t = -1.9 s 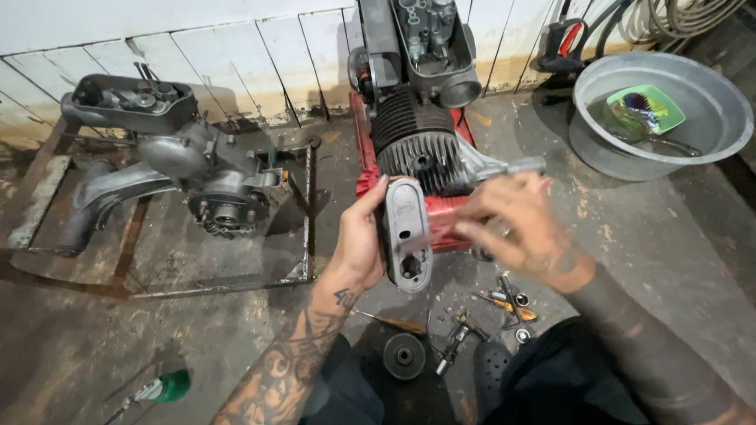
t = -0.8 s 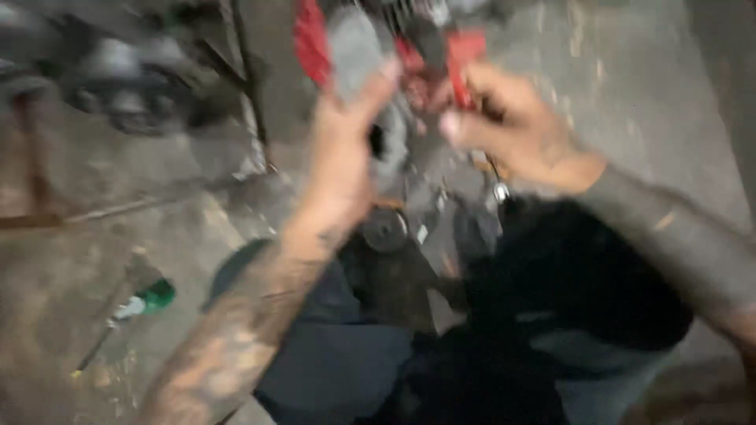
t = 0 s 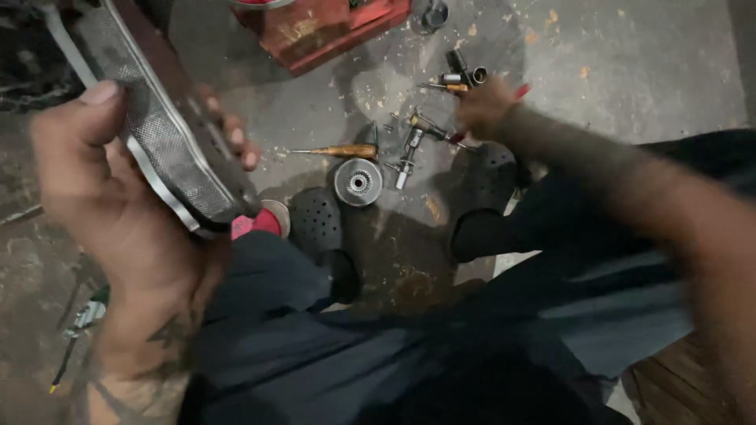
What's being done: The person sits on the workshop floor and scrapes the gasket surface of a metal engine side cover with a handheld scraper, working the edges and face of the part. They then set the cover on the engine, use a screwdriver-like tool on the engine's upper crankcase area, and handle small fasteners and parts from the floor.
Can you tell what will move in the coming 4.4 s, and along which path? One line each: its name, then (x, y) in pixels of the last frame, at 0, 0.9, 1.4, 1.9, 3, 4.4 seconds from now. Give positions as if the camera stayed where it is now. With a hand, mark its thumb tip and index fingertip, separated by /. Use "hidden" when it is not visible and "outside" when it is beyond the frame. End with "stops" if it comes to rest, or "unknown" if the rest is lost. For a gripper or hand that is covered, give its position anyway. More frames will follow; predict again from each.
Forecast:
oval grey metal cover with mesh sides: (159, 118) (21, 191) outside (135, 98) hidden hidden
red-handled scraper: (510, 98) (423, 177) (423, 177) hidden hidden hidden
small metal screw: hidden hidden hidden (407, 20) outside hidden
left hand: (115, 147)/(115, 98) outside/(10, 85) outside/(16, 77) (66, 69)/(125, 45) unknown
right hand: (480, 115)/(488, 124) (395, 104)/(395, 95) (393, 103)/(394, 97) (411, 41)/(408, 28) outside unknown

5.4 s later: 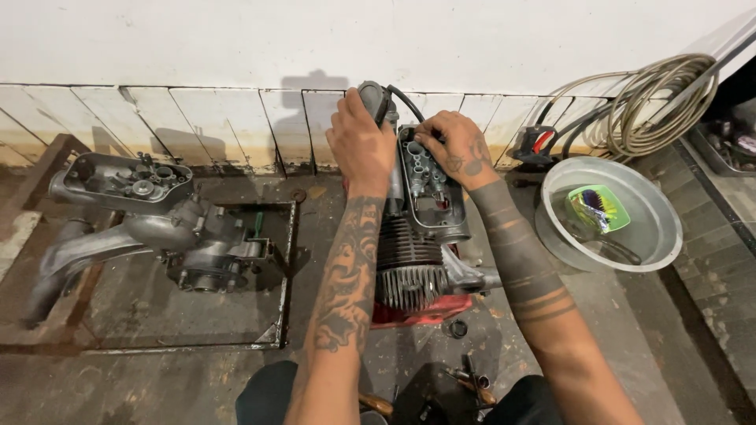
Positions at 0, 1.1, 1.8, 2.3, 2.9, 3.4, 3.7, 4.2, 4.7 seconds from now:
oval grey metal cover with mesh sides: (372, 103) (374, 104) (373, 104) (373, 104) (372, 101) (375, 103) (379, 109) (387, 224) (396, 355)
left hand: (384, 123)/(353, 90) (386, 124)/(355, 92) (385, 125)/(355, 92) (384, 123)/(355, 90) (383, 124)/(352, 89) (386, 125)/(355, 90) (386, 128)/(358, 91) (401, 244)/(392, 226) (403, 384)/(416, 347)
right hand: (418, 139)/(420, 133) (412, 136)/(421, 135) (403, 136)/(424, 145) (415, 144)/(419, 138) (403, 138)/(424, 144) (409, 136)/(422, 140) (461, 128)/(457, 148) (488, 339)/(493, 340) outside

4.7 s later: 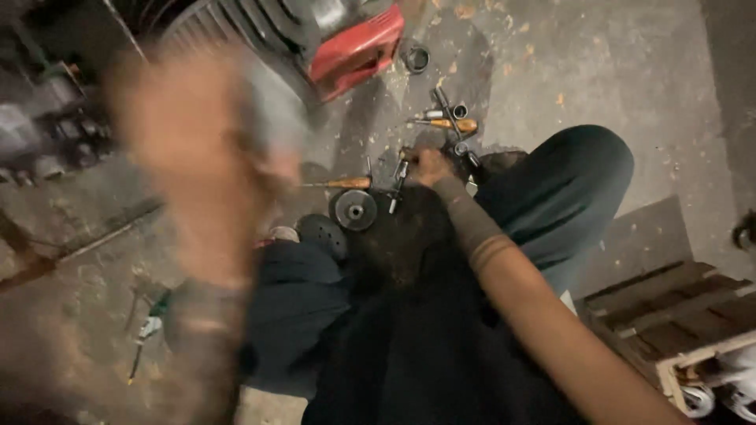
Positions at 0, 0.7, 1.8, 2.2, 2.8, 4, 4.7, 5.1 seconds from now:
oval grey metal cover with mesh sides: (269, 112) (353, 198) (290, 203) (250, 153) hidden hidden hidden hidden
long wooden-handled screwdriver: (340, 183) (340, 183) (331, 178) (263, 246) hidden hidden hidden hidden
left hand: (310, 142)/(288, 85) (359, 212)/(337, 190) (307, 207)/(277, 200) (278, 161)/(226, 138) unknown
right hand: (410, 159)/(411, 155) (425, 181)/(423, 163) (362, 178)/(363, 159) (332, 144)/(331, 117) unknown

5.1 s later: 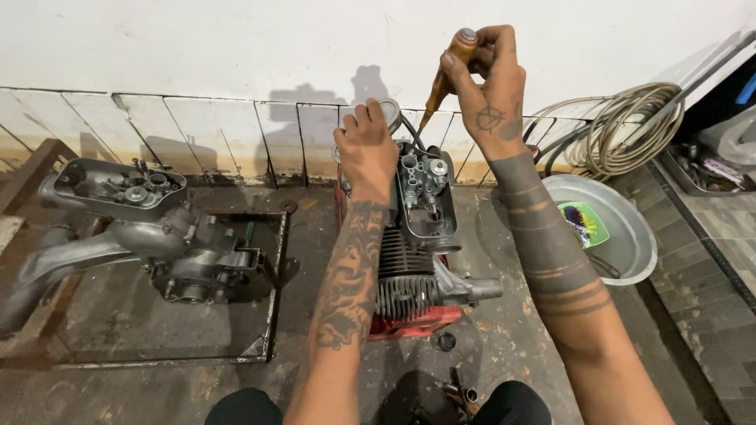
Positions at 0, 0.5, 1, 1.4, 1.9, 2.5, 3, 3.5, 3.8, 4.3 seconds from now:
long wooden-handled screwdriver: (443, 83) (443, 83) (437, 86) (441, 89) (435, 101) (428, 105) (428, 96) (436, 95) (429, 100) (431, 102)
right hand: (446, 58)/(472, 40) (446, 60)/(467, 35) (441, 63)/(461, 30) (454, 61)/(467, 28) (446, 67)/(464, 34) (435, 69)/(446, 47) (439, 70)/(437, 64) (446, 72)/(443, 51) (417, 71)/(431, 31) (443, 86)/(433, 37)

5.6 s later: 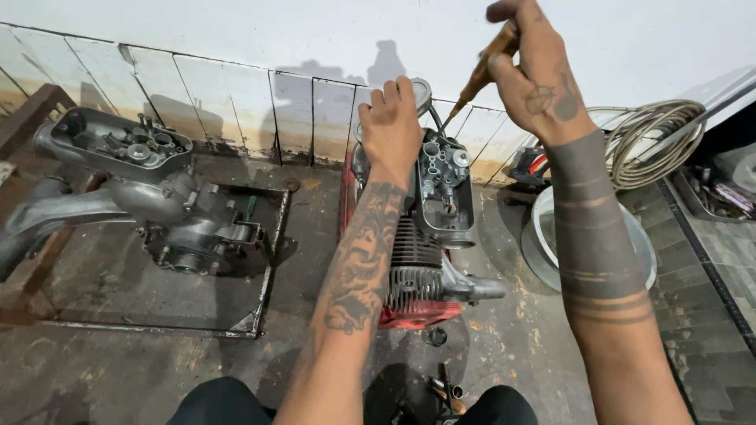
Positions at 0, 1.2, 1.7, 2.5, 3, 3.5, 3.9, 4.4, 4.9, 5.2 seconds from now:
left hand: (397, 111)/(398, 86) (404, 108)/(397, 76) (404, 104)/(404, 84) (405, 105)/(403, 79) (408, 109)/(405, 79) (413, 113)/(409, 84) (414, 112)/(410, 86) (408, 112)/(410, 86) stops
right hand: (502, 58)/(491, 10) (490, 27)/outside (474, 24)/(489, 6) (481, 29)/(489, 14) (466, 17)/(496, 27) (495, 28)/(508, 33) (501, 37)/(502, 36) (492, 29)/(508, 28) (483, 20)/(515, 32) (471, 24)/(510, 46)

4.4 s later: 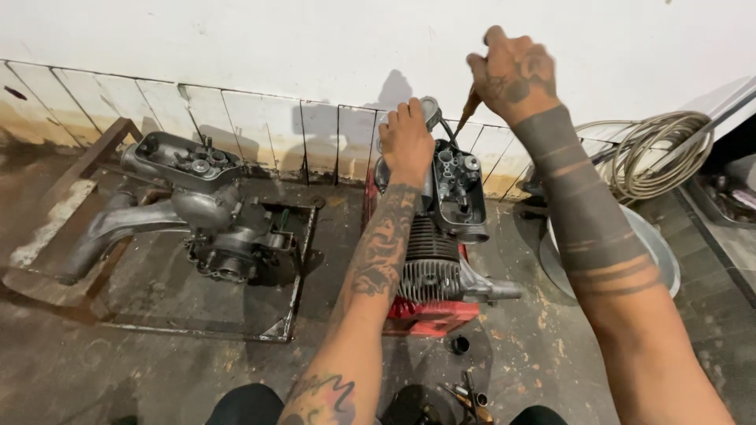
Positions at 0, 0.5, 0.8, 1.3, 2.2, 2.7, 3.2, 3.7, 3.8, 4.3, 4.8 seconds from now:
oval grey metal cover with mesh sides: (425, 114) (422, 115) (422, 115) (423, 114) (429, 116) (431, 115) (427, 111) (431, 104) (431, 102) (431, 99) (429, 94)
long wooden-handled screwdriver: (472, 102) (473, 104) (469, 105) (473, 103) (470, 107) (469, 108) (472, 89) (484, 97) (480, 93) (482, 89) (480, 78)
left hand: (412, 130)/(413, 108) (410, 130)/(411, 107) (412, 132)/(411, 108) (411, 132)/(410, 107) (417, 131)/(414, 106) (419, 131)/(417, 104) (416, 129)/(414, 104) (421, 121)/(416, 97) (420, 119)/(416, 94) (418, 117)/(415, 94) (415, 112)/(416, 91)
right hand: (475, 55)/(490, 54) (467, 48)/(496, 57) (458, 53)/(493, 69) (481, 65)/(497, 40) (459, 51)/(491, 53) (460, 53)/(491, 71) (478, 51)/(491, 48) (496, 58)/(498, 92) (491, 57)/(494, 89) (491, 58)/(489, 77) (473, 40)/(488, 64)

